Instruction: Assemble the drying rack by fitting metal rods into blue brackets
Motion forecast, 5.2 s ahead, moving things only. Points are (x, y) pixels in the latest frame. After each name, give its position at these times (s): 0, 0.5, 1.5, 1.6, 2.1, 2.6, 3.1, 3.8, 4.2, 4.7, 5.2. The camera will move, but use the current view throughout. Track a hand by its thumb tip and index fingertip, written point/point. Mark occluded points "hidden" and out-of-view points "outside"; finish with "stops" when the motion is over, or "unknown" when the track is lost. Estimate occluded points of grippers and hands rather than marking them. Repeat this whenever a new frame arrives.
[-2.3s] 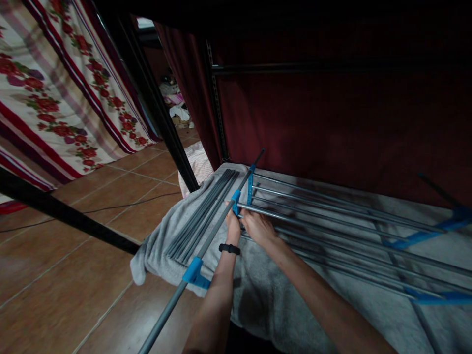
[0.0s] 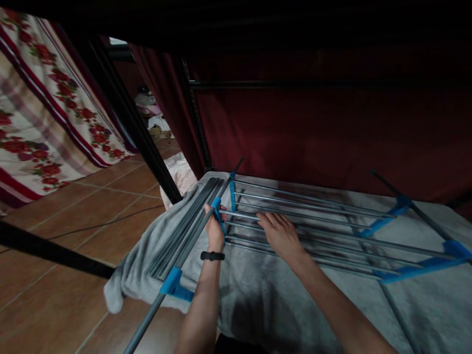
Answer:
left hand: (205, 203)/(223, 210) (206, 204)/(223, 214) (206, 205)/(224, 211) (205, 206)/(223, 212) (212, 211)/(226, 220) stops
right hand: (264, 225)/(257, 218) (263, 224)/(256, 218) (260, 233)/(250, 223) (260, 237)/(249, 228) (259, 234)/(257, 232) (259, 234)/(257, 233) (259, 233)/(257, 233) (259, 233)/(258, 235) (259, 234)/(256, 230) (266, 250)/(261, 242) (268, 248)/(263, 247)

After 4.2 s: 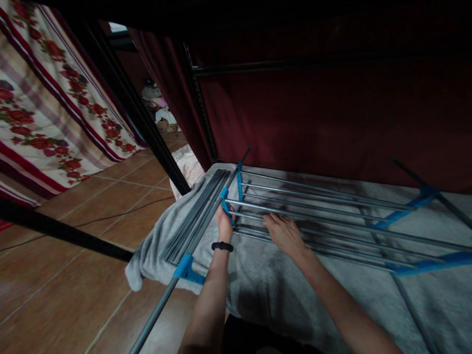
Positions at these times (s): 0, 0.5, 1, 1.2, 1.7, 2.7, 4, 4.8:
right hand: (266, 224)/(263, 221) (272, 240)/(267, 232) (274, 238)/(269, 237) (273, 236)/(269, 235) (272, 235)/(268, 233) (271, 234)/(269, 237) (269, 224)/(267, 220) (269, 225)/(268, 225)

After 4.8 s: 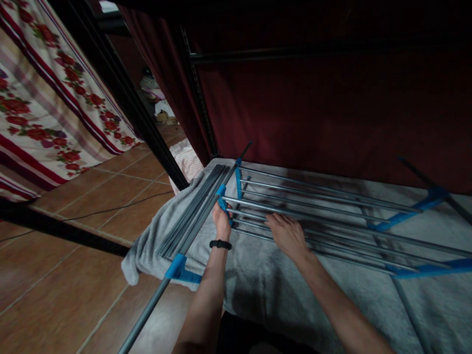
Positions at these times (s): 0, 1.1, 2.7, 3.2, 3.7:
metal drying rack with blue brackets: (310, 217) (322, 214) (305, 215) stops
right hand: (267, 223)/(266, 223) (265, 220)/(266, 221) (285, 246)/(281, 244) (285, 245)/(280, 241) (281, 243)/(280, 244)

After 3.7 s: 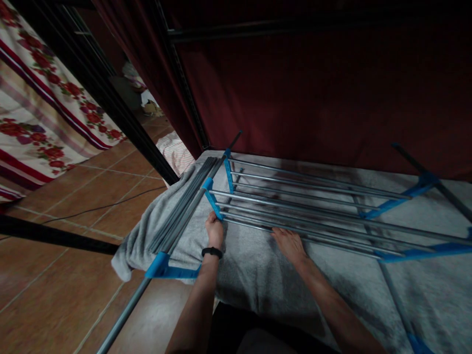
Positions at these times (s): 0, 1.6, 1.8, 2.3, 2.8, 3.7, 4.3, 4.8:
metal drying rack with blue brackets: (295, 206) (302, 212) (306, 207) (306, 207) (306, 207) (293, 202) stops
left hand: (220, 218)/(221, 217) (214, 207)/(213, 204) (215, 218)/(214, 213) (250, 236)/(261, 231) (296, 219)/(316, 217) (329, 182)/(334, 187) (329, 179)/(340, 176) (340, 179)/(339, 178)
right hand: (274, 235)/(273, 235) (274, 246)/(264, 237) (284, 252)/(273, 243) (370, 271)/(356, 261) (400, 272)/(382, 264) (425, 174)/(418, 179) (420, 175)/(415, 178) (412, 190)/(410, 166)

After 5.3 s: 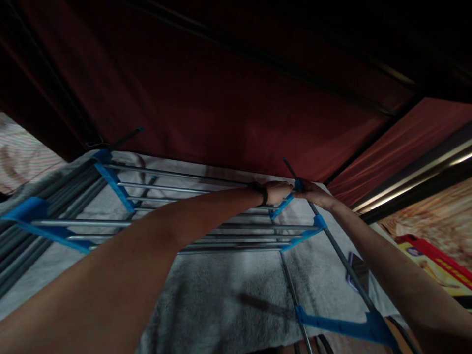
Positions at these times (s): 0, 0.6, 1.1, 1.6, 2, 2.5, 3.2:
metal drying rack with blue brackets: (210, 218) (210, 218) (211, 217) (210, 217) (210, 217) (209, 217) (199, 236)
left hand: (283, 194)/(288, 195) (293, 192)/(292, 194) (294, 195)/(294, 195) (292, 194)/(294, 197) (292, 193)/(297, 196) (291, 197)/(293, 196) (209, 100)/(212, 81)
right hand: (292, 196)/(291, 186) (294, 195)/(291, 186) (294, 195)/(289, 183) (294, 195)/(289, 187) (295, 194)/(288, 184) (294, 196)/(289, 188) (282, 157)/(281, 147)

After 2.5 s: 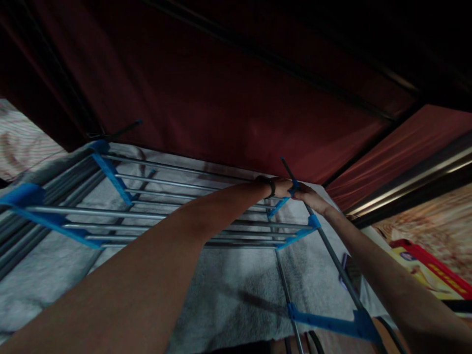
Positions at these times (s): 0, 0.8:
metal drying rack with blue brackets: (206, 212) (197, 230)
left hand: (289, 197)/(290, 196) (213, 97)/(217, 79)
right hand: (292, 197)/(288, 189) (281, 158)/(281, 148)

